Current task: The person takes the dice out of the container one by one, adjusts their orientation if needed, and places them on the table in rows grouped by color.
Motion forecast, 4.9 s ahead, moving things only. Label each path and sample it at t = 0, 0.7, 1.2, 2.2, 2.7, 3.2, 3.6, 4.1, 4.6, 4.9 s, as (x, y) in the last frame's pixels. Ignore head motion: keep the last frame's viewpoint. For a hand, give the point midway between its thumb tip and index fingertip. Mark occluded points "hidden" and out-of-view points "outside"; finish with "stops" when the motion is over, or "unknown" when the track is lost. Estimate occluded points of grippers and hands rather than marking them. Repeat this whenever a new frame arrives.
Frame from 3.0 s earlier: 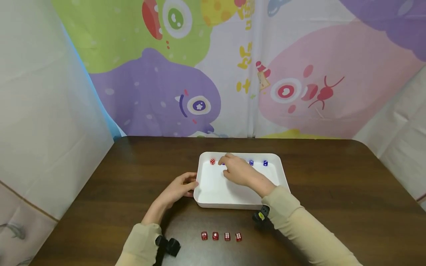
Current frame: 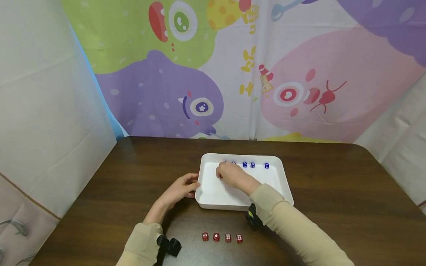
red die: hidden (225, 181) (229, 184) (233, 190) (237, 194) (240, 199) (241, 204) (244, 219) (248, 230) (247, 233)

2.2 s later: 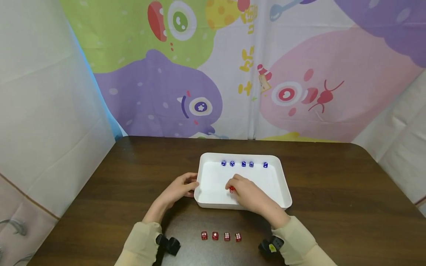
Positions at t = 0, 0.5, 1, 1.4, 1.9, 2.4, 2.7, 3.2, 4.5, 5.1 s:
red die: (232, 189) (236, 193) (238, 198) (240, 204) (243, 218) (246, 229) (246, 232) stops
right hand: (226, 186) (230, 189) (232, 194) (234, 200) (239, 215) (245, 224) (245, 227) (244, 227) (257, 182) (259, 164)

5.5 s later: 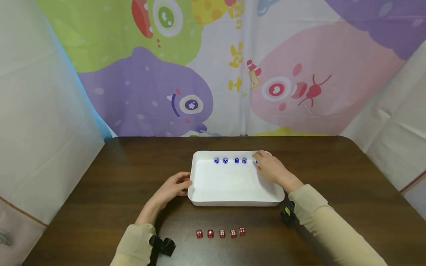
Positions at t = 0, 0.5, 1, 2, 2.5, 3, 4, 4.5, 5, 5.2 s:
blue die: (257, 162) (257, 164) (257, 165) (252, 170) (249, 173) (242, 177) (233, 187) (223, 200) (215, 214) (211, 219)
right hand: (250, 159) (250, 160) (252, 165) (246, 170) (243, 171) (236, 175) (227, 185) (218, 197) (210, 211) (205, 215)

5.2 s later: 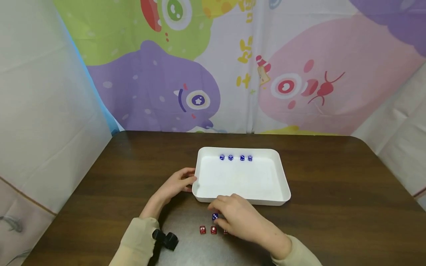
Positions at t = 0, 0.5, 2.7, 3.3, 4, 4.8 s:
blue die: (215, 216) (208, 232) (202, 247) stops
blue die: (250, 158) (250, 158) (250, 158) (250, 162) (249, 166) (247, 173)
right hand: (210, 212) (204, 229) unknown

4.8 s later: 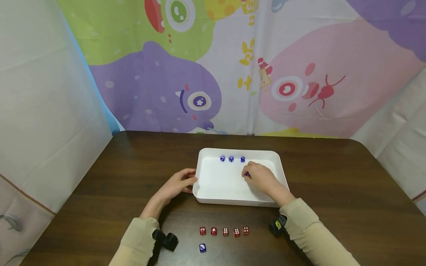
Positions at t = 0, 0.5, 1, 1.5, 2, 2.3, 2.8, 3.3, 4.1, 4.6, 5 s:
blue die: (248, 174) (242, 179) (236, 185) (226, 190) (218, 205) (214, 221) hidden hidden (214, 247) stops

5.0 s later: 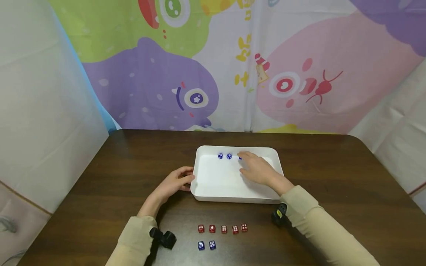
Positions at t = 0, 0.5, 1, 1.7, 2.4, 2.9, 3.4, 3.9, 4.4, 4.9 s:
blue die: (240, 157) (240, 158) (245, 163) (244, 168) (242, 175) (241, 177) (237, 183) (232, 198) (226, 212) (221, 235)
right hand: (235, 159) (236, 159) (240, 163) (239, 168) (236, 173) (234, 176) (232, 182) (227, 196) (223, 209) (220, 231)

